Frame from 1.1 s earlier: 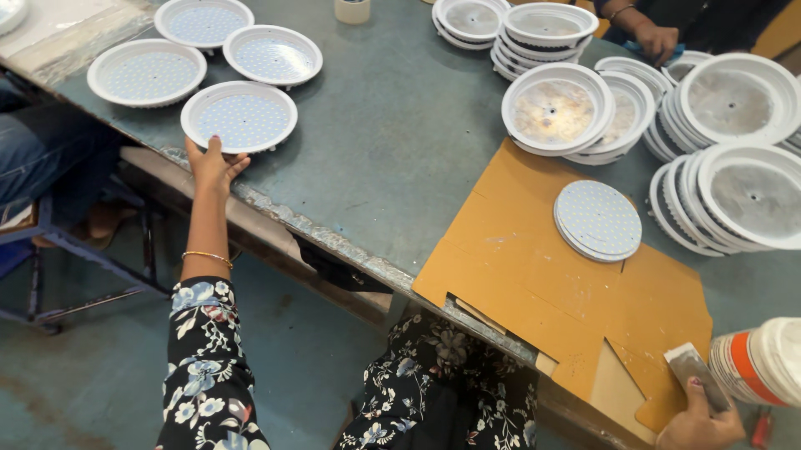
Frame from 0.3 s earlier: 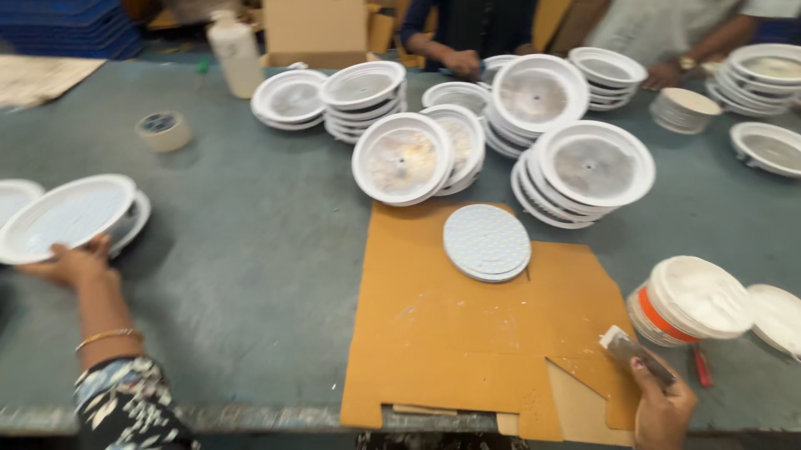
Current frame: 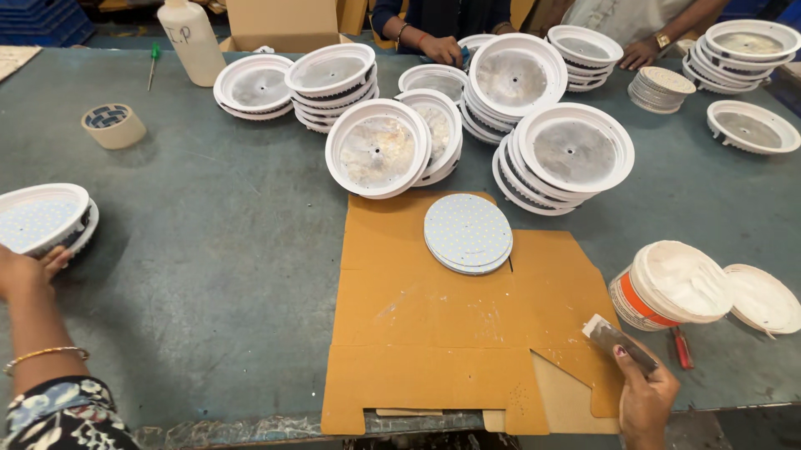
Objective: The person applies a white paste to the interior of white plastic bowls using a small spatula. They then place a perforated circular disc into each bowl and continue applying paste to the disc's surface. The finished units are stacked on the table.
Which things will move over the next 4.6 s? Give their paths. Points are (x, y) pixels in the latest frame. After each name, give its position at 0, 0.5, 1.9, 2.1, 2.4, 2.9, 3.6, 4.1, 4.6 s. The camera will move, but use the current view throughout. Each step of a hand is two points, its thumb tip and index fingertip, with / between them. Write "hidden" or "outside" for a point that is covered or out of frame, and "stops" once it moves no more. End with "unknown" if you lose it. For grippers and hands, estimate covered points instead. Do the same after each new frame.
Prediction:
white bowl with perforated disc: (34, 221) (35, 251) stops
small metal spatula: (617, 342) (619, 345) (685, 284) (691, 281) (689, 278) (692, 266) (734, 270) (509, 350) (520, 376)
white bowl with bare metal interior: (377, 149) (377, 149) (473, 380) (475, 381) (472, 379) (473, 378) (482, 369) (492, 364) (494, 368)
left hand: outside/(9, 210) (320, 156)/(275, 162) (422, 395)/(407, 386) (406, 357)/(400, 349) (398, 348)/(396, 340) (400, 347)/(398, 343) (425, 340)/(423, 359) (431, 336)/(429, 363) (442, 336)/(443, 317)
right hand: (620, 353)/(621, 338) (622, 353)/(622, 339) (696, 299)/(677, 286) (698, 295)/(677, 286) (694, 293)/(669, 264) (686, 276)/(692, 251) (742, 277)/(730, 259) (531, 365)/(510, 333) (548, 412)/(524, 382)

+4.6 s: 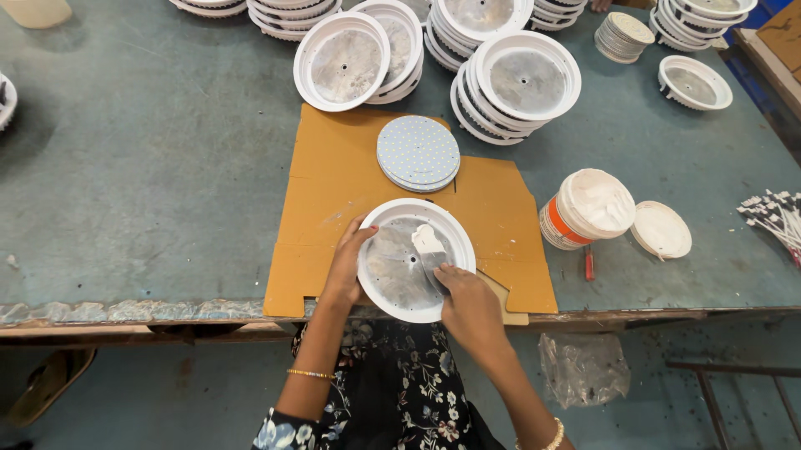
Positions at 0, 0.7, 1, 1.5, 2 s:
small metal spatula: (434, 266) (468, 248) (467, 240) (434, 286) (472, 262)
white bowl with bare metal interior: (414, 260) (435, 286) (443, 286) (444, 263) (443, 262)
left hand: (372, 231)/(376, 218) (413, 261)/(413, 234) (432, 262)/(431, 233) (425, 227)/(431, 208) (422, 220)/(427, 203)
right hand: (452, 294)/(437, 271) (469, 249)/(468, 255) (459, 246)/(460, 242) (443, 296)/(425, 273) (481, 279)/(467, 257)

